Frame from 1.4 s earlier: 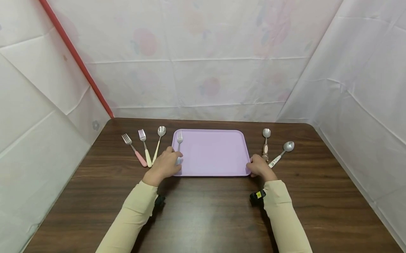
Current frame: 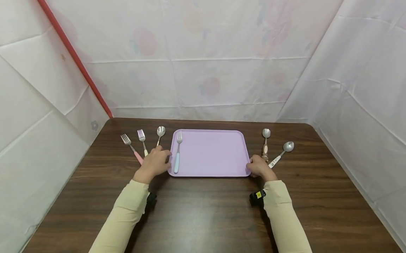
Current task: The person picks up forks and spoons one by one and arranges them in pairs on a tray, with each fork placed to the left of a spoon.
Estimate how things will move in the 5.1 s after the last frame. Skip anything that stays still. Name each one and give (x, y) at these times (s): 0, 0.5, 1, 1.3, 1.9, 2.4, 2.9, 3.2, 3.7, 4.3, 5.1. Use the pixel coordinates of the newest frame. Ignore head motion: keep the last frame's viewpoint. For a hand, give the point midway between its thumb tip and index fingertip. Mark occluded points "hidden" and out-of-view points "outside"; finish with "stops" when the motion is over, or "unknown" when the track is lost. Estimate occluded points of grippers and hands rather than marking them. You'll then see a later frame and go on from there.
spoon with slim cream handle: (157, 144) (157, 144) (157, 144) (158, 144) (160, 145) (160, 147) (159, 148) (158, 149) (158, 149) (159, 148) (164, 137)
left hand: (164, 159) (158, 157) (154, 159) (153, 160) (151, 160) (152, 163) (152, 164) (152, 164) (151, 163) (153, 162) (159, 149)

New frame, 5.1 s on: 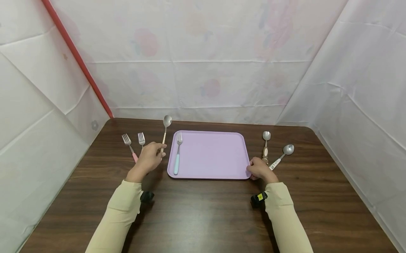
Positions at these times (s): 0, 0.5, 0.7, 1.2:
spoon with slim cream handle: (164, 138) (166, 140) (169, 142) (175, 145)
left hand: (159, 150) (161, 152) (164, 153) (170, 156)

